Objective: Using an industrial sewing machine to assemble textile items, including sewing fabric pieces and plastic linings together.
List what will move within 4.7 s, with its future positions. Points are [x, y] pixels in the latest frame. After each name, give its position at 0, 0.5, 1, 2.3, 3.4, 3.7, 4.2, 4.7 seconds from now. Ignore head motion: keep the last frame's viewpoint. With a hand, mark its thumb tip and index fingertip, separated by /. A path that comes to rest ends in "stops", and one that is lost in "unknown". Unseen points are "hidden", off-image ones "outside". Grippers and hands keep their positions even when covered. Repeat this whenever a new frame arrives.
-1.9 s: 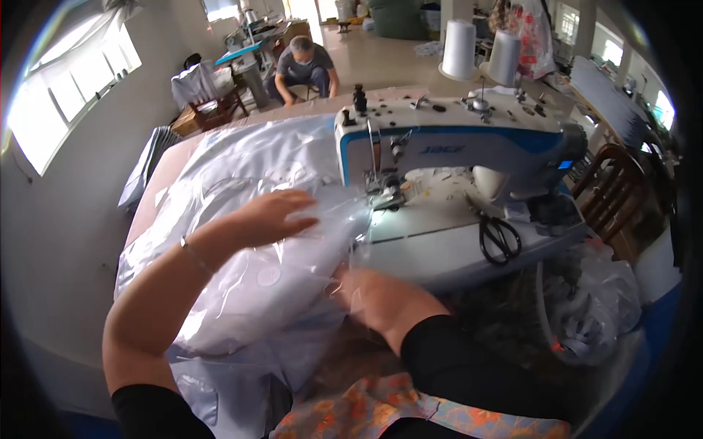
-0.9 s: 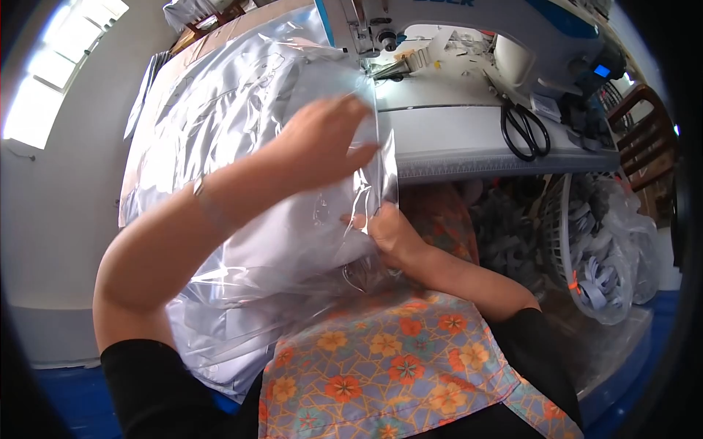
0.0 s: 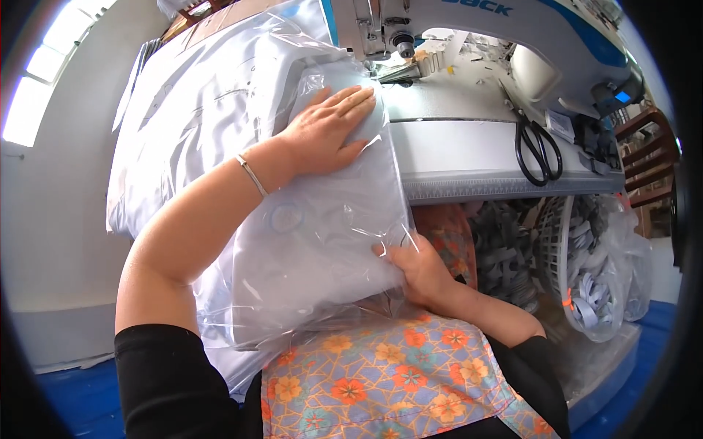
white printed fabric cover with clear plastic panels: [313, 219] [321, 195] [315, 201] [295, 173] [307, 237] [319, 246] [318, 213] [318, 227]
left hand: [357, 140]/[370, 97] [351, 130]/[375, 92] [345, 162]/[377, 120] [361, 256]/[375, 196] [355, 157]/[363, 150] [372, 178]/[384, 147] [366, 155]/[381, 116] [383, 174]/[384, 124]
right hand: [378, 247]/[365, 231] [380, 241]/[370, 224] [381, 222]/[371, 203] [394, 201]/[365, 203] [341, 282]/[331, 272] [372, 282]/[355, 281] [386, 227]/[369, 223] [376, 253]/[362, 243]

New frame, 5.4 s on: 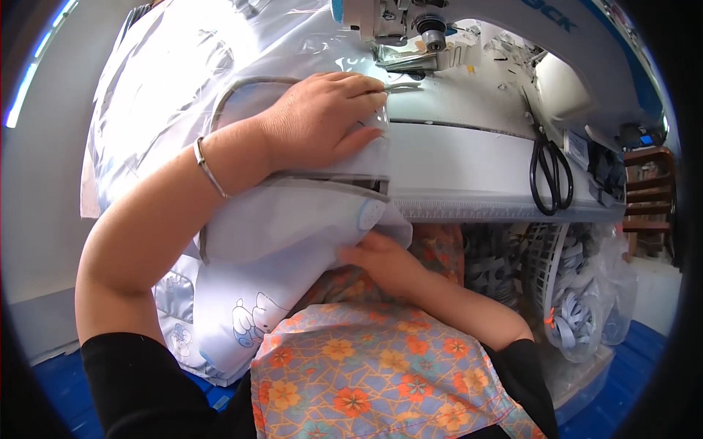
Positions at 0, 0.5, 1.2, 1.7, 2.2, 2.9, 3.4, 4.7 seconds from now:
white printed fabric cover with clear plastic panels: [291, 214] [296, 223] [311, 227] [277, 218] [256, 216] [248, 265] [286, 278] [278, 283]
left hand: [367, 135]/[383, 100] [348, 120]/[381, 88] [306, 197]/[326, 150] [330, 361]/[329, 334] [200, 259]/[197, 231] [175, 77]/[208, 51] [280, 307]/[291, 272] [254, 249]/[259, 242]
right hand: [341, 252]/[327, 244] [373, 239]/[348, 228] [378, 222]/[360, 206] [355, 178]/[334, 168] [350, 220]/[320, 146] [284, 319]/[254, 294] [384, 279]/[355, 260] [361, 168]/[347, 152]

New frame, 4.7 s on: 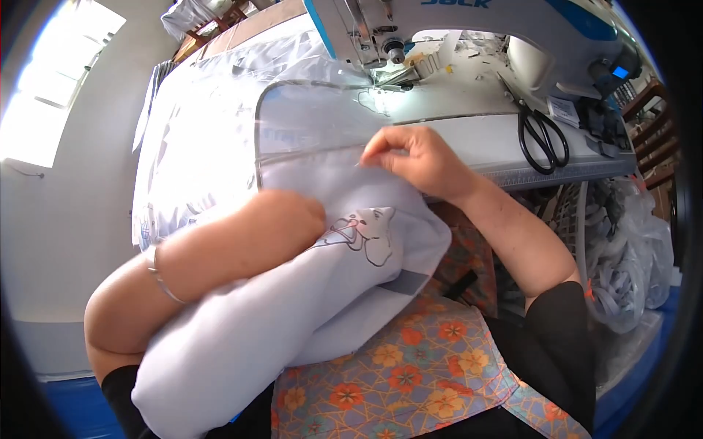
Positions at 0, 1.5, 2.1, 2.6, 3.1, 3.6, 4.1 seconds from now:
white printed fabric cover with clear plastic panels: [319, 258] [334, 258] [332, 233] [330, 241] [330, 233] [330, 220] [310, 212]
left hand: [299, 229]/[303, 226] [360, 161]/[380, 112] [378, 137]/[386, 111] [372, 151]/[380, 120] [373, 139]/[377, 125] [365, 141]/[379, 116] [349, 131]/[359, 104]
right hand: [376, 162]/[364, 152] [448, 232]/[417, 202] [431, 207]/[406, 172] [396, 203]/[379, 171] [378, 192]/[363, 165] [396, 182]/[381, 164] [569, 215]/[569, 209]

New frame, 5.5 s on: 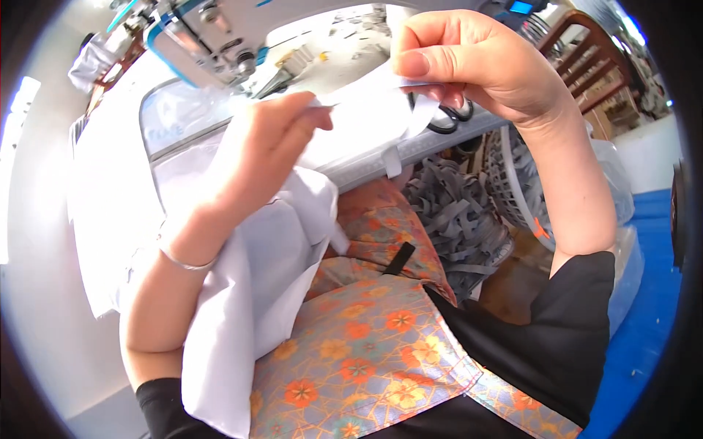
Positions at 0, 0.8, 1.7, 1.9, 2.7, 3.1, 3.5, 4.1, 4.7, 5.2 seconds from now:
white printed fabric cover with clear plastic panels: [264, 247] [230, 253] [225, 238] [225, 238] [231, 233] [236, 235] [231, 236] [222, 240] [235, 235] [235, 237]
clear plastic sheet: hidden [132, 138] [187, 157] [170, 163] [164, 169] [169, 164] [181, 167] [178, 173] [175, 139] [185, 168]
short gray fabric strap: [368, 88] [97, 119] [199, 155] [202, 155] [218, 128] [217, 120] [213, 119] [188, 112] stops
left hand: [318, 118]/[320, 129] [83, 135]/[85, 128] [215, 152]/[220, 144] [219, 154]/[225, 143] [245, 123]/[239, 121] [244, 124]/[241, 117] [242, 127]/[243, 111] [150, 196]/[161, 182] [228, 169]/[231, 157] [246, 139]/[255, 115]
right hand: [389, 76]/[395, 92] [265, 170]/[249, 157] [268, 144]/[256, 142] [282, 161]/[294, 144] [285, 149]/[273, 135] [276, 97]/[271, 75] [284, 142]/[273, 134] [275, 140]/[269, 136] [274, 153]/[264, 142] [315, 158]/[281, 148]

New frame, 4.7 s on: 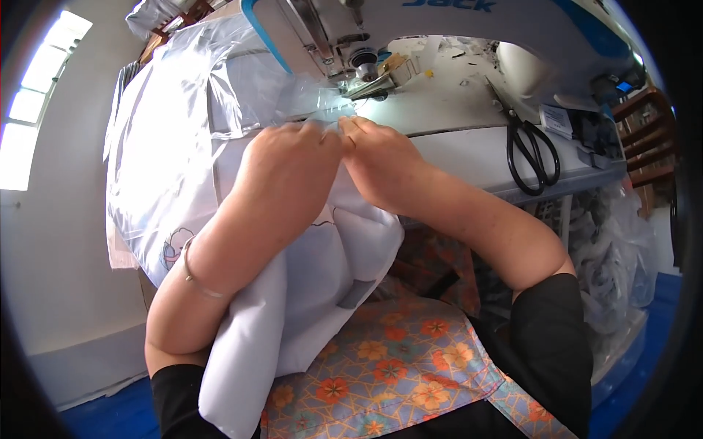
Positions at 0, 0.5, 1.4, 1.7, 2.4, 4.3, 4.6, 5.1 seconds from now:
white printed fabric cover with clear plastic panels: [308, 252] [306, 254] [308, 238] [308, 233] [313, 233] [302, 238] [290, 225] [262, 248]
clear plastic sheet: [247, 121] [252, 153] [252, 142] [251, 142] [253, 143] [249, 135] [238, 113] [239, 111]
left hand: [307, 171]/[311, 157] [329, 138]/[342, 114] [332, 141]/[337, 110] [346, 142]/[343, 105] [352, 133]/[347, 107] [347, 144]/[344, 137] [323, 135]/[323, 129] [319, 126]/[317, 123]
right hand: [356, 162]/[348, 147] [401, 183]/[370, 164] [371, 128]/[357, 112] [375, 113]/[362, 99] [370, 110]/[355, 94] [386, 173]/[372, 166] [375, 149]/[364, 141] [331, 165]/[330, 156]

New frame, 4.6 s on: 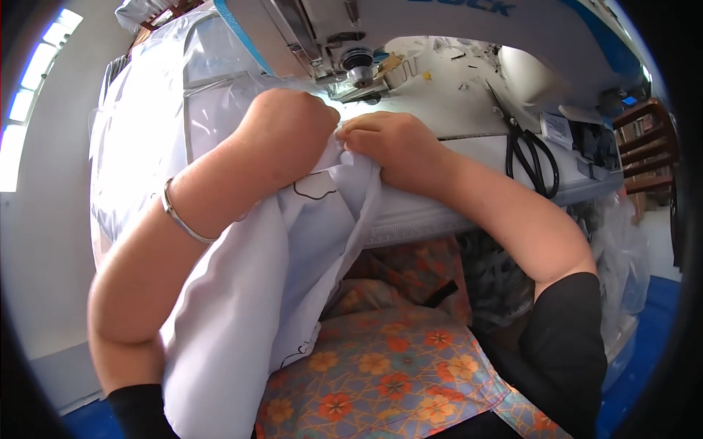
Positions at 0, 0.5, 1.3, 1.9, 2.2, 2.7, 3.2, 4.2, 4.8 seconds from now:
white printed fabric cover with clear plastic panels: [275, 241] [237, 257] [251, 245] [234, 242] [254, 248] [248, 240] [252, 232] [265, 238] [281, 245]
clear plastic sheet: [220, 115] [221, 113] [223, 110] [216, 93] [224, 103] [211, 95] [208, 91] [224, 114] [229, 116]
left hand: [311, 139]/[311, 133] [306, 130]/[304, 126] [312, 133]/[324, 125] [295, 119]/[299, 117] [313, 132]/[328, 121] [289, 123]/[294, 110] [287, 105]/[296, 95] [318, 131]/[315, 128] [326, 132]/[327, 126]
right hand: [366, 155]/[354, 147] [319, 172]/[318, 162] [357, 156]/[353, 150] [335, 151]/[325, 137] [363, 175]/[343, 165] [359, 156]/[340, 147] [349, 160]/[335, 142] [350, 155]/[344, 148] [357, 150]/[356, 146]

